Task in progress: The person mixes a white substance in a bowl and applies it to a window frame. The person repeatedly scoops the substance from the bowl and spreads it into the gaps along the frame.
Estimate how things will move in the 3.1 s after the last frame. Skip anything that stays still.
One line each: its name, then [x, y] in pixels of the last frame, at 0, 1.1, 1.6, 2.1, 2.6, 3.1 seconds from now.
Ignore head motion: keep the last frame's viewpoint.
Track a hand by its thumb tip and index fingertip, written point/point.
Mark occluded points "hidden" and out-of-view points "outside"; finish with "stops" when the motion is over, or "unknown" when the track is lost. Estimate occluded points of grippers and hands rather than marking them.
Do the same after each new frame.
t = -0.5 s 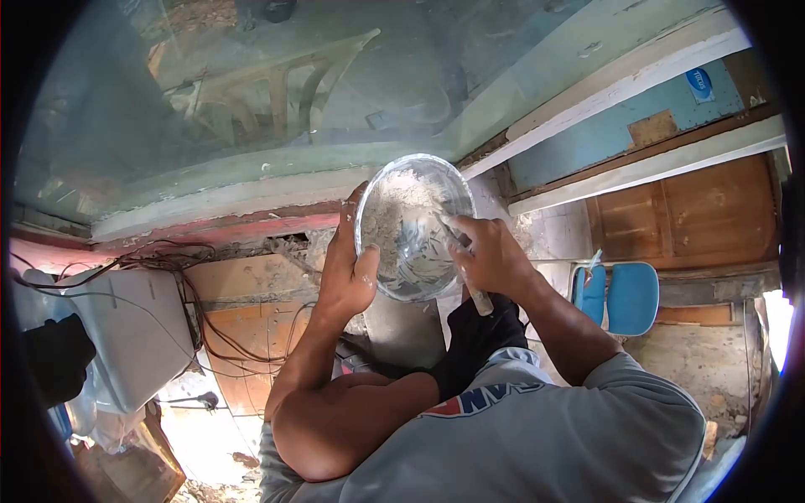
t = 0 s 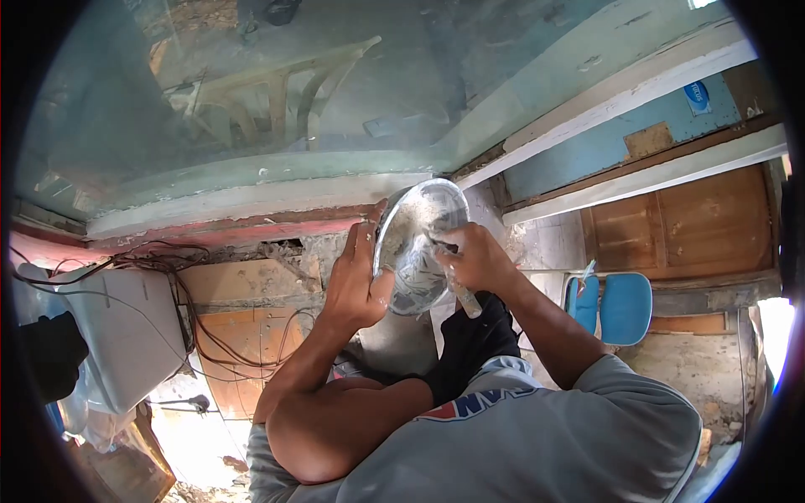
clear plastic bowl of white putty: [419, 245] [420, 261] [420, 268] stops
putty knife: [454, 273] [510, 202] [500, 211] [509, 212] [503, 206] [497, 213]
left hand: [377, 272]/[379, 207] [385, 269]/[377, 218] [385, 276]/[381, 221] [388, 273]/[386, 218] stops
right hand: [435, 253]/[437, 245] [506, 176]/[521, 187] [500, 178]/[516, 195] [506, 172]/[517, 182] [505, 166]/[522, 182] [497, 178]/[514, 190]

